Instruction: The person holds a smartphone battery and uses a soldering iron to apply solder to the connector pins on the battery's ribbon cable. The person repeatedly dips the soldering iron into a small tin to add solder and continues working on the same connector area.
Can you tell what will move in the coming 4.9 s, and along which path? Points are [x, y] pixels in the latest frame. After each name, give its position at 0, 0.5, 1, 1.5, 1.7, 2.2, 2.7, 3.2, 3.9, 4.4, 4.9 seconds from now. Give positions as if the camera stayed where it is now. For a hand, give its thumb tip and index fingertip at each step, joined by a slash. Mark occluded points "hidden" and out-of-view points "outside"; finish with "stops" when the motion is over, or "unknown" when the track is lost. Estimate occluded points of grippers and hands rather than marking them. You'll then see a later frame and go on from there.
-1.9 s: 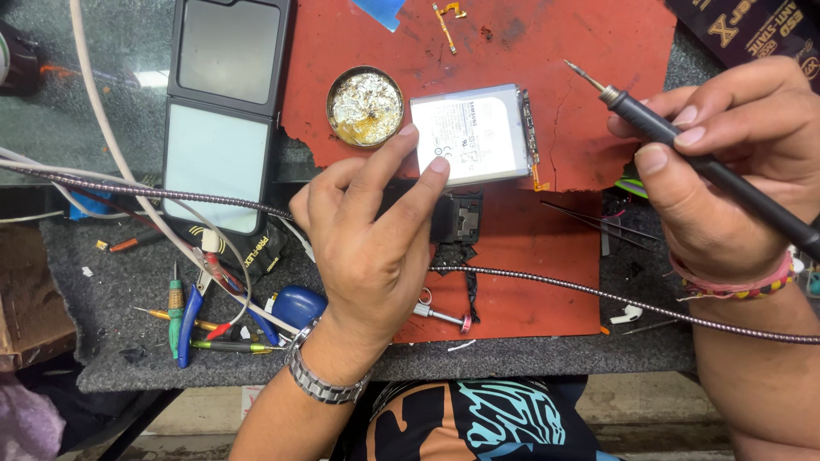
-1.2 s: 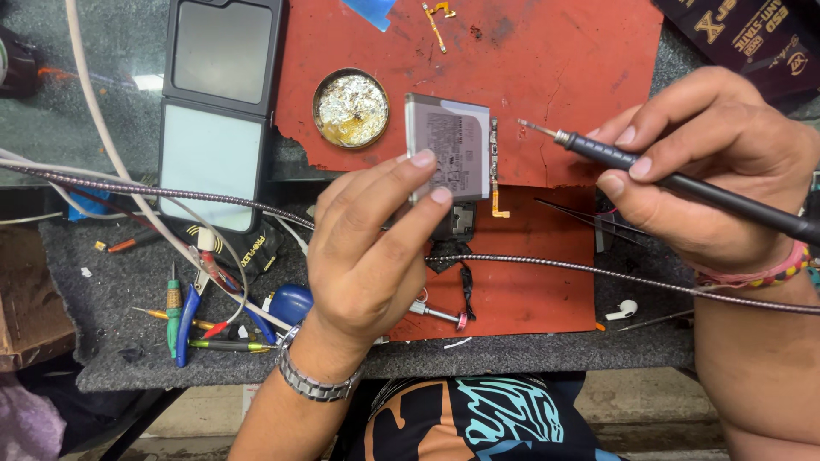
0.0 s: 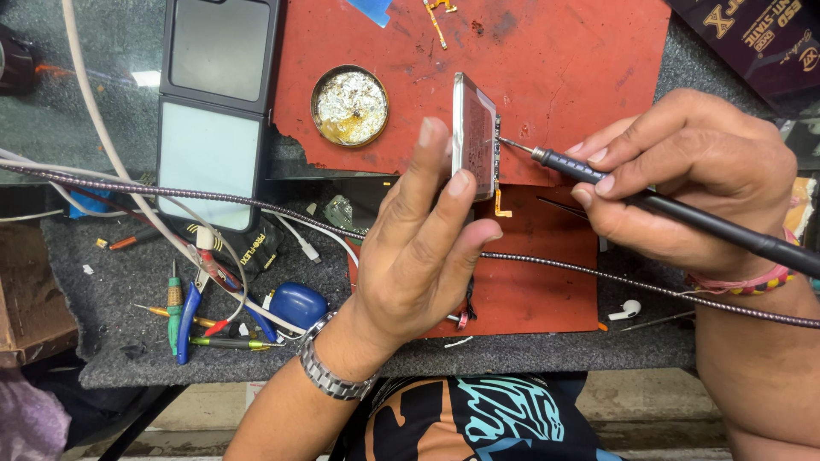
black soldering iron: [641, 196] [624, 211] [627, 214] [638, 206] [639, 203] [644, 192] [655, 181] [619, 226] [650, 200] [634, 217] [625, 222]
left hand: [498, 227]/[473, 174] [497, 210]/[491, 182] [496, 208]/[491, 185] [494, 206]/[487, 181] [496, 206]/[489, 181] [493, 206]/[489, 182] [495, 205]/[488, 178] [494, 208]/[482, 177] [490, 209]/[487, 185] stops
right hand: [579, 191]/[610, 182] [569, 211]/[588, 198] [569, 212]/[589, 198] [581, 204]/[603, 192] [583, 201]/[606, 190] [583, 190]/[611, 182] [593, 173]/[629, 168] [563, 214]/[580, 212] [599, 186]/[639, 176] [581, 198]/[615, 184] [581, 186]/[624, 191]

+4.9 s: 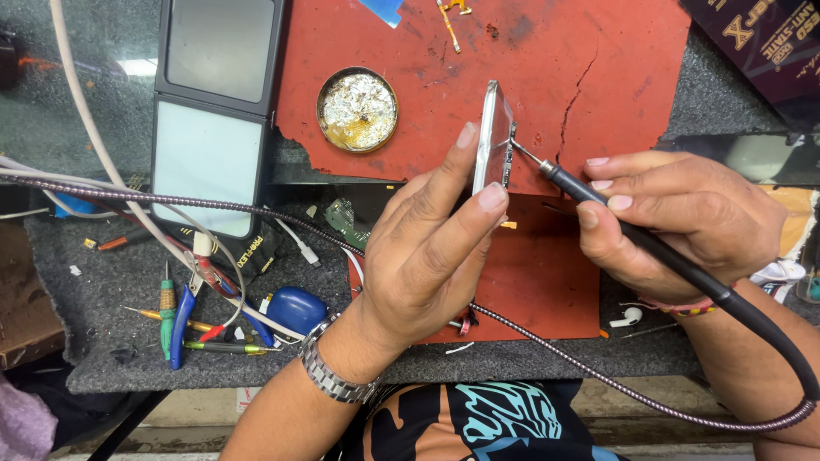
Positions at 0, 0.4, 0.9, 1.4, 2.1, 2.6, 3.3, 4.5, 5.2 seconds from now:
black soldering iron: [629, 230] [623, 233] [629, 232] [631, 228] [637, 225] [635, 222] [635, 220] [639, 219] [644, 217]

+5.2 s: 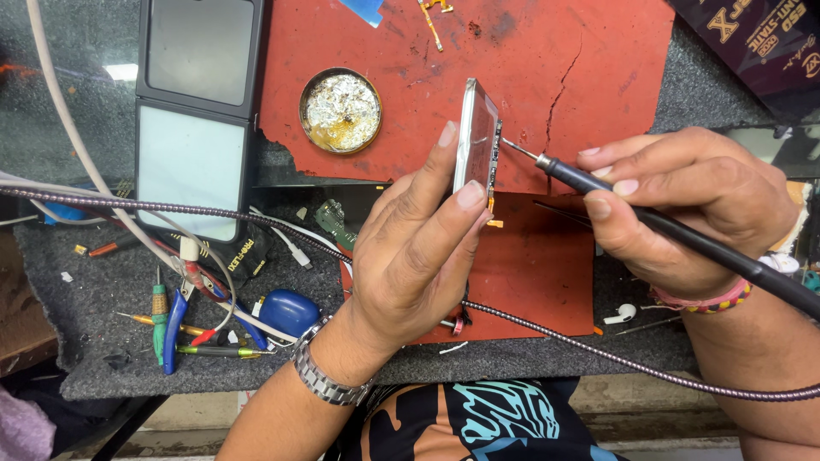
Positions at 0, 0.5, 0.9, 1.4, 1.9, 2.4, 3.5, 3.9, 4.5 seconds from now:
silver smartphone battery with orange ribbon cable: [478, 141] [477, 145] [477, 156] [473, 174] [448, 175] [477, 239] [495, 259] stops
black soldering iron: [635, 213] [641, 216] [642, 224] [640, 235] [647, 229] [670, 239] [667, 242] [657, 245] [660, 245]
left hand: [484, 213]/[476, 195] [485, 218]/[476, 193] [484, 223]/[475, 198] [483, 240]/[464, 211] [448, 234]/[403, 202] [437, 287]/[379, 260] [453, 312]/[398, 281] [455, 306]/[400, 279] [453, 305]/[398, 277]
right hand: [588, 193]/[633, 187] [597, 196]/[639, 186] [595, 204]/[641, 191] [598, 214]/[640, 202] [613, 219]/[645, 199] [579, 267]/[632, 223] [593, 268]/[636, 242] [584, 275]/[626, 245] [586, 280]/[629, 251]

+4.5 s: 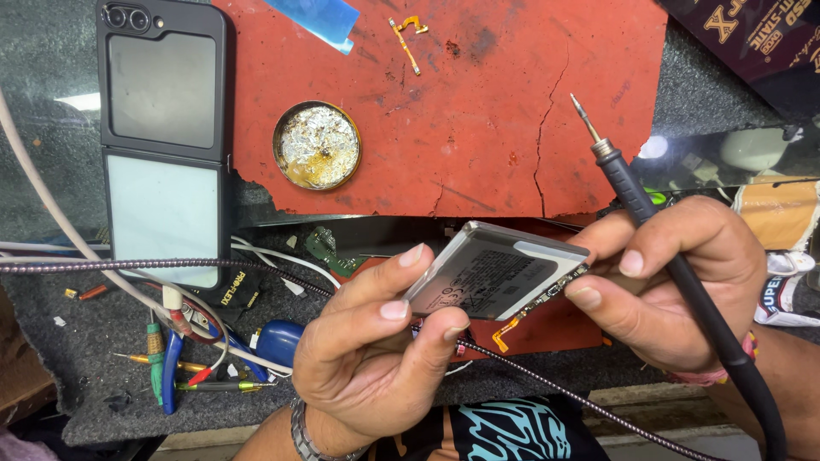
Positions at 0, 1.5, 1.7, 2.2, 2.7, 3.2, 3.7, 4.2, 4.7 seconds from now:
silver smartphone battery with orange ribbon cable: [496, 271] [497, 258] [495, 258] [428, 211] [414, 185] [423, 182] [428, 181] stops
black soldering iron: [666, 251] [669, 243] [669, 242] [683, 242] [614, 263] [592, 266] [587, 264] [600, 260] [602, 258]
left hand: [453, 326]/[394, 306] [459, 316]/[393, 274] [456, 314]/[390, 270] [418, 272]/[345, 250] [414, 246]/[342, 225] [432, 245]/[371, 212] [439, 240]/[382, 212] [441, 240]/[389, 210] [442, 238]/[388, 208]
right hand: [591, 289]/[634, 259] [597, 278]/[640, 249] [598, 278]/[641, 249] [726, 289]/[636, 226] [555, 243]/[589, 232] [537, 255]/[551, 243] [536, 250]/[548, 241] [545, 249]/[558, 237] [548, 246]/[559, 236]

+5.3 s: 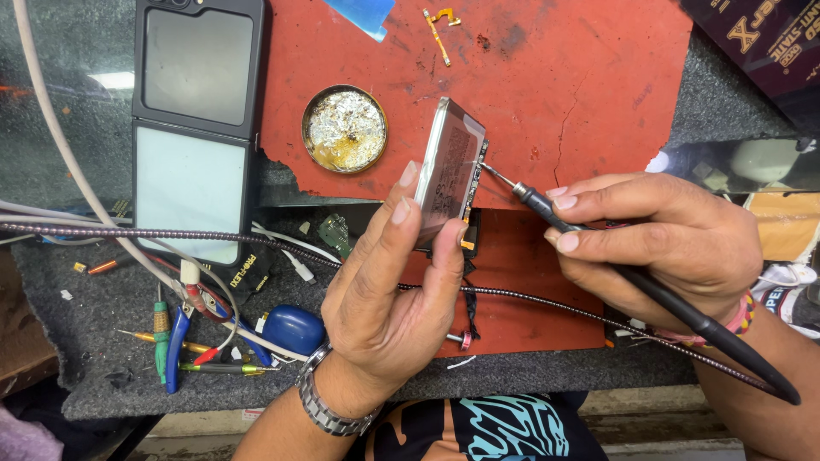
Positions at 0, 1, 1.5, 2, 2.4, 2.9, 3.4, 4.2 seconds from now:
right hand: [553, 248]/[567, 237] [557, 242]/[570, 227] [561, 239]/[578, 228] [557, 244]/[574, 227] [561, 241]/[579, 228] [557, 242]/[572, 225] [563, 234]/[581, 223] [565, 237]/[581, 223]

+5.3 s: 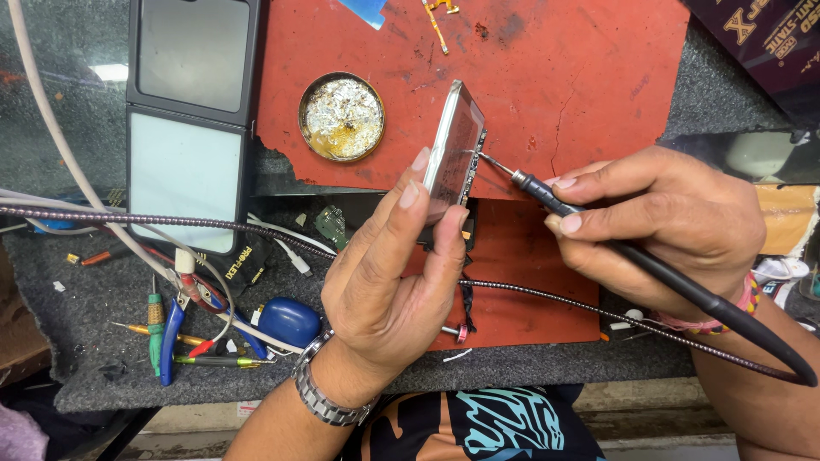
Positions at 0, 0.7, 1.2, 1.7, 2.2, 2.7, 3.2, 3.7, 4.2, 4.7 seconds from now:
black soldering iron: [615, 242] [615, 242] [611, 243] [623, 237] [622, 236] [621, 235] [620, 236] [628, 237] stops
left hand: [456, 217]/[421, 171] [456, 218]/[416, 181] [458, 214]/[427, 179] [461, 215]/[429, 180] [460, 217]/[427, 180] [460, 215]/[426, 178] [460, 216]/[426, 178] [460, 213]/[425, 175] [458, 209]/[409, 171] [453, 202]/[404, 157]
right hand: [560, 231]/[577, 216] [559, 232]/[575, 215] [557, 234]/[575, 218] [563, 224]/[582, 213] [561, 223]/[581, 211] [561, 223]/[582, 210] [560, 223]/[583, 212] [568, 226]/[590, 214] [575, 210]/[603, 205] [575, 214]/[599, 202]

